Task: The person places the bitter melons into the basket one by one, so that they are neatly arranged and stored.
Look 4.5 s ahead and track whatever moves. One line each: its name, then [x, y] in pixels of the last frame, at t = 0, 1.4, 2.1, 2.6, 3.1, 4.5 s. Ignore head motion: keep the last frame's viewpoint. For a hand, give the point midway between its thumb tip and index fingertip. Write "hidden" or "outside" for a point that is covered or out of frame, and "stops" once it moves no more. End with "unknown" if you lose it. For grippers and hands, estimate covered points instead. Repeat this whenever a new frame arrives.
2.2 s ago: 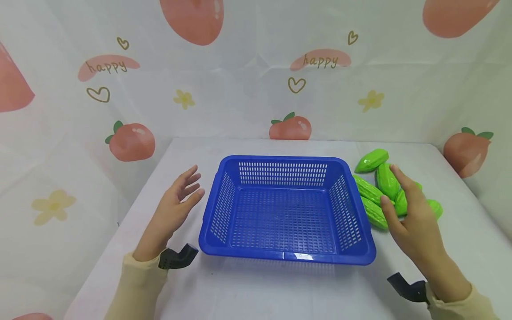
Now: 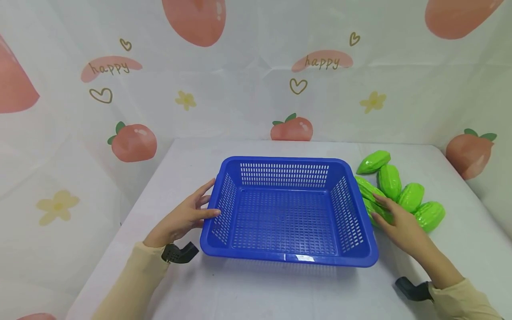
green bitter melon: [376, 214] [377, 211] [381, 212] [385, 210] [391, 203] [314, 172]
right hand: [373, 205] [375, 214] [380, 215] [385, 213] [392, 203] [318, 159]

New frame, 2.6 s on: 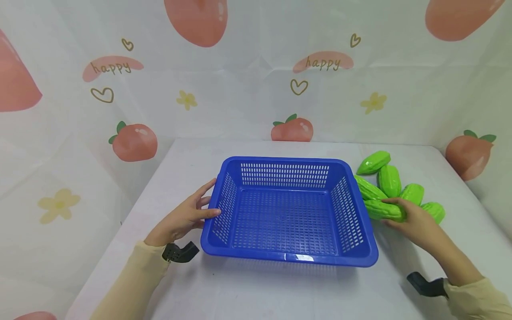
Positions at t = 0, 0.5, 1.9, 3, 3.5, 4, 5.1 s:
green bitter melon: [385, 211] [391, 204] [314, 172] [258, 206] [248, 205] [244, 203] [240, 203]
right hand: [384, 214] [392, 203] [318, 160] [256, 186] [245, 187] [243, 186] [239, 189]

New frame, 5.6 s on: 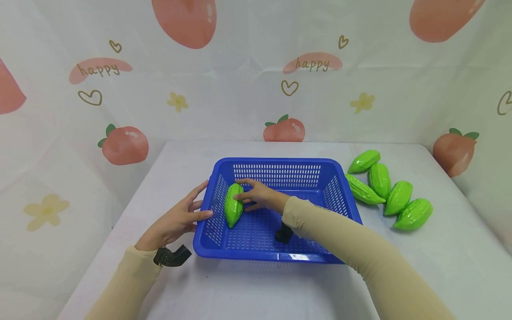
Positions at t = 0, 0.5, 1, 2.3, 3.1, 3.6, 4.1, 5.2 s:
right hand: [231, 191] [231, 190] [232, 189] [338, 141] [443, 149] [443, 176] [437, 196] [426, 200]

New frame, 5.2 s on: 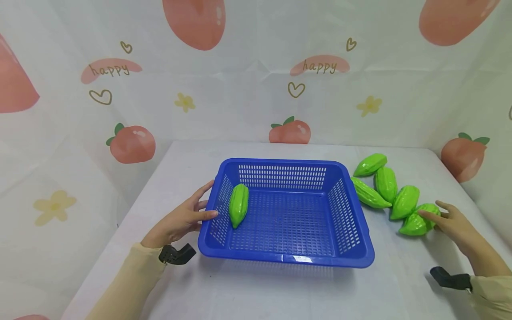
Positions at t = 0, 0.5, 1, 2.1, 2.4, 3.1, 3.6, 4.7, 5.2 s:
green bitter melon: [421, 220] [424, 222] [430, 202] [366, 167] [333, 171] [287, 185] [270, 193] [256, 203] [257, 203]
right hand: [433, 205] [436, 208] [442, 188] [374, 152] [338, 155] [286, 169] [268, 180] [254, 189] [252, 190]

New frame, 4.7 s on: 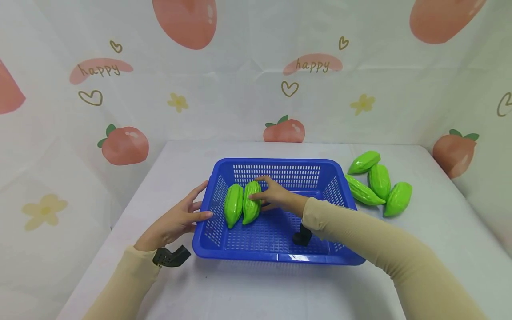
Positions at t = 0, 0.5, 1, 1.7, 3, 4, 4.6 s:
right hand: [249, 189] [247, 189] [247, 189] [246, 190] [267, 171] [362, 145] [415, 158]

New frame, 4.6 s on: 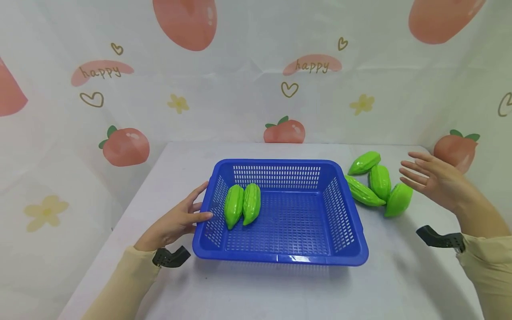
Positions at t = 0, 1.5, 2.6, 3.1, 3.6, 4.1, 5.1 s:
green bitter melon: [398, 200] [398, 200] [398, 199] [403, 199] [408, 186] [395, 163] [318, 161]
right hand: [415, 159] [408, 185] [405, 188] [409, 186] [417, 172] [404, 150] [319, 145]

